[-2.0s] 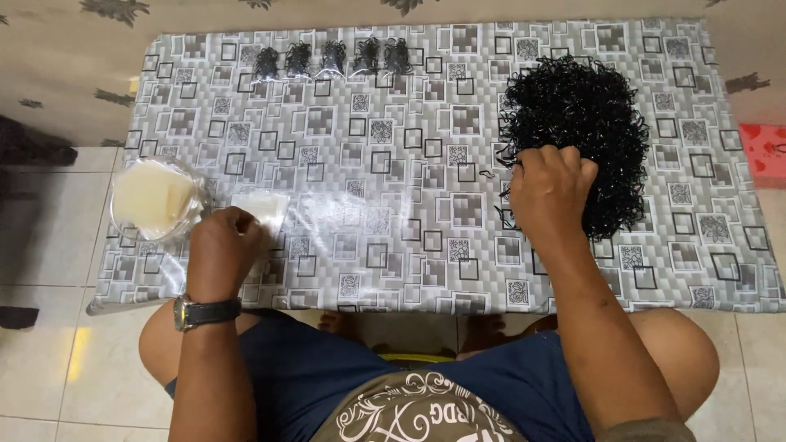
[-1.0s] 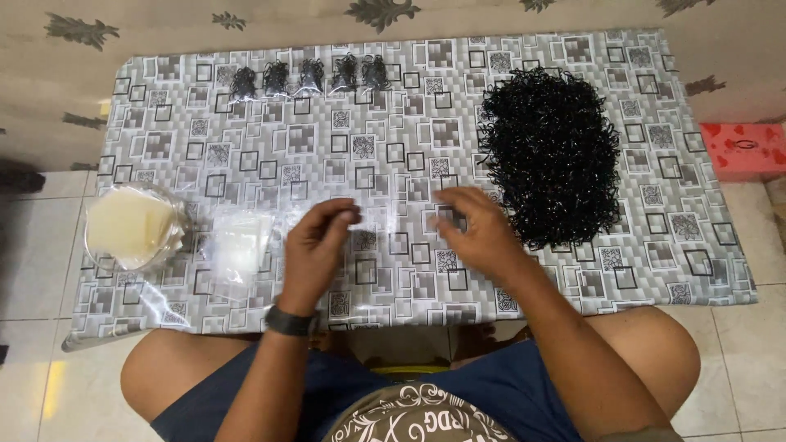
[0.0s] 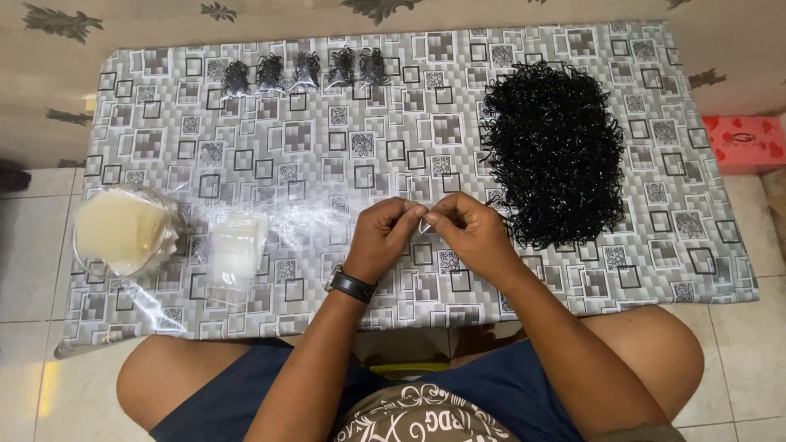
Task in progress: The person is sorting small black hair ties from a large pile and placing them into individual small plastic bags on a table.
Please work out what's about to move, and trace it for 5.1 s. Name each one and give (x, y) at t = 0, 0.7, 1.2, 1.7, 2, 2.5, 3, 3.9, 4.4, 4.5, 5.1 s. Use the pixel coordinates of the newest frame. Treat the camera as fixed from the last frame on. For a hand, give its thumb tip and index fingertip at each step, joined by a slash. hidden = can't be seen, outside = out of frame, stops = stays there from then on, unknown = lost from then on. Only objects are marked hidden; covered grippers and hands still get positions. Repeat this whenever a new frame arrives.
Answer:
left hand: (421, 205)/(424, 222) (418, 211)/(413, 200) (429, 223)/(425, 198) (430, 220)/(423, 187) (426, 213)/(426, 195) (422, 213)/(417, 180) (407, 207)/(414, 182) (446, 238)/(444, 193) (445, 242)/(441, 196) (446, 243)/(440, 195) (440, 231)/(431, 191)
right hand: (431, 216)/(430, 217) (447, 207)/(435, 200) (448, 204)/(454, 197) (447, 205)/(452, 203) (445, 208)/(447, 204) (446, 214)/(444, 209) (428, 226)/(417, 220) (444, 225)/(429, 219) (445, 234)/(427, 217) (444, 225)/(424, 214) (494, 193)/(489, 181)

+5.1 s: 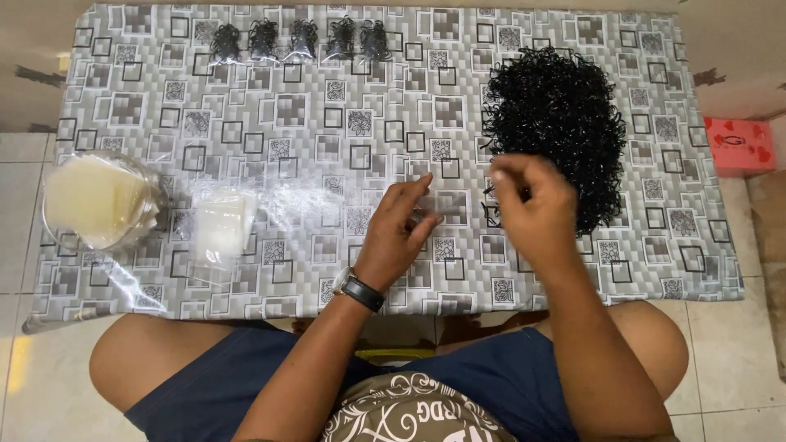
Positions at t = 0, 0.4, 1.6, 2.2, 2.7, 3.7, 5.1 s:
small clear plastic bag: (424, 209) (422, 209) (449, 201) (437, 197) (436, 207) (441, 205) (443, 203)
pinch of black hair ties: hidden hidden (476, 176) (439, 195) (439, 205) stops
left hand: (436, 218)/(429, 176) (438, 218)/(426, 172) (459, 212)/(439, 162) (448, 211)/(423, 160) (453, 220)/(432, 169) (456, 216)/(431, 168) (454, 214)/(432, 163)
right hand: (494, 181)/(491, 168) (525, 169)/(527, 166) (496, 165)/(489, 158) (475, 189)/(492, 158) (495, 182)/(491, 173) (506, 161)/(499, 139) (473, 177)/(478, 169)

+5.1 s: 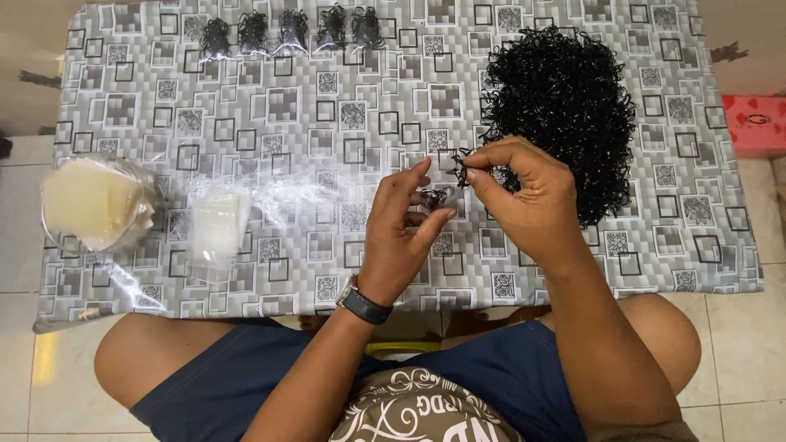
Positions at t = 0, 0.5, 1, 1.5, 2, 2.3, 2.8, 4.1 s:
small clear plastic bag: (436, 199) (439, 199) (437, 195) (439, 205) (442, 212) (444, 213) (439, 212) (434, 215)
pinch of black hair ties: (461, 168) (450, 190) (435, 192) hidden hidden hidden hidden hidden
pinch of black hair ties: hidden hidden (458, 164) (458, 164) (458, 164) (458, 164) (458, 164) (447, 196)
left hand: (448, 210)/(423, 157) (447, 211)/(420, 160) (444, 210)/(407, 158) (448, 222)/(434, 202) (458, 225)/(447, 205) (459, 227)/(449, 203) (450, 224)/(440, 199) (450, 229)/(442, 198)
right hand: (465, 171)/(470, 163) (460, 176)/(455, 175) (489, 152)/(474, 144) (484, 171)/(475, 171) (472, 189)/(468, 181) (469, 192)/(457, 188) (477, 176)/(467, 154) (458, 194)/(447, 176)

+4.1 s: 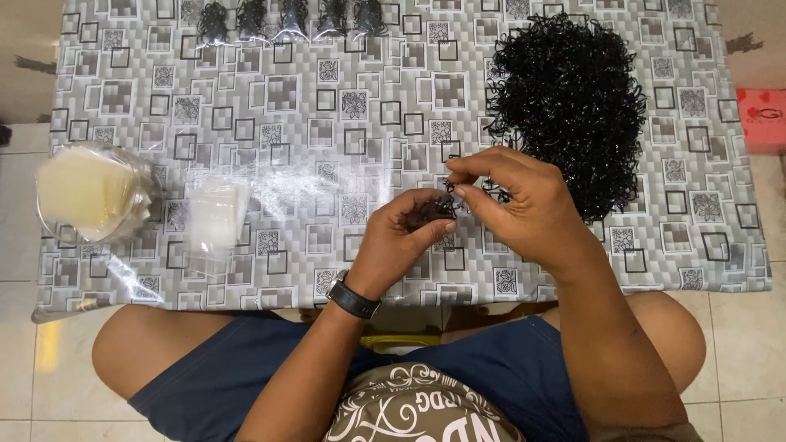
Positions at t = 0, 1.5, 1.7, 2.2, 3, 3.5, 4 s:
right hand: (461, 188)/(450, 169) (468, 187)/(469, 165) (463, 191)/(462, 177) (491, 160)/(475, 150) (488, 163)/(490, 147) (472, 170)/(465, 164) (480, 157)/(472, 147)

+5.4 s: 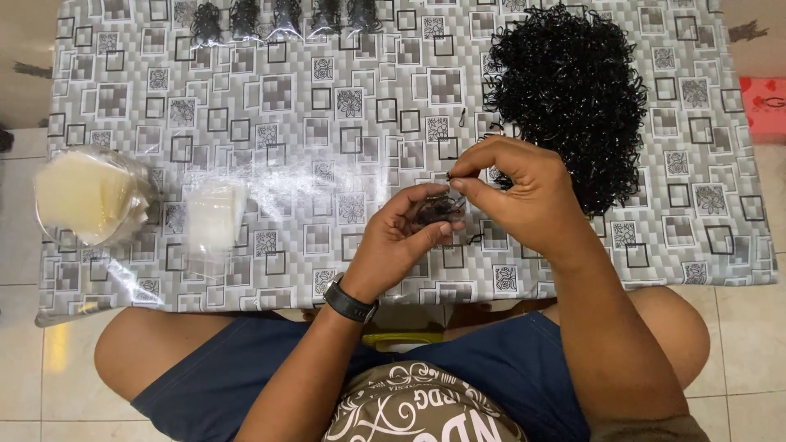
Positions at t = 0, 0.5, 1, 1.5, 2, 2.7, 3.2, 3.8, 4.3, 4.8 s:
small clear plastic bag: (438, 209) (438, 206) (419, 200) (408, 193) (409, 186) (401, 43) (411, 14) stops
left hand: (451, 227)/(447, 186) (448, 224)/(442, 184) (427, 208)/(424, 181) (413, 193)/(413, 182) (402, 187)/(401, 180) (394, 43)/(387, 33) (432, 53)/(411, 11) (437, 66)/(402, 22) (395, 70)/(345, 35) (428, 83)/(396, 35)
right hand: (456, 183)/(452, 174) (471, 176)/(455, 165) (481, 185)/(467, 180) (464, 205)/(451, 192) (434, 208)/(422, 198) (423, 183)/(424, 157) (428, 177)/(427, 152) stops

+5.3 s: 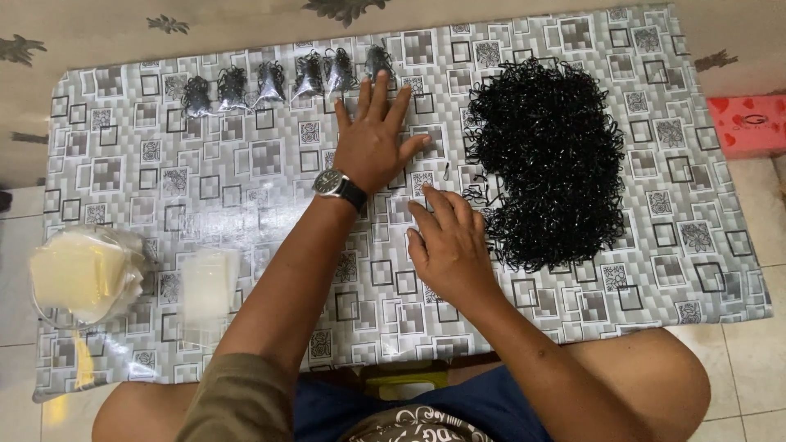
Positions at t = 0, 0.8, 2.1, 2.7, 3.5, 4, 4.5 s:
small clear plastic bag: hidden hidden hidden (205, 288) (203, 289) (253, 295) (413, 276)
left hand: (427, 134)/(408, 84) (288, 121)/(258, 87) (348, 263)/(339, 222) (227, 311)/(207, 295) (179, 313)/(183, 300) (246, 286)/(246, 281) (399, 260)/(409, 264)
right hand: (413, 233)/(411, 207) (411, 233)/(409, 206) (465, 207)/(488, 184) (536, 200)/(536, 178) (529, 219)/(545, 187) (554, 184)/(555, 181) (420, 263)/(416, 251)

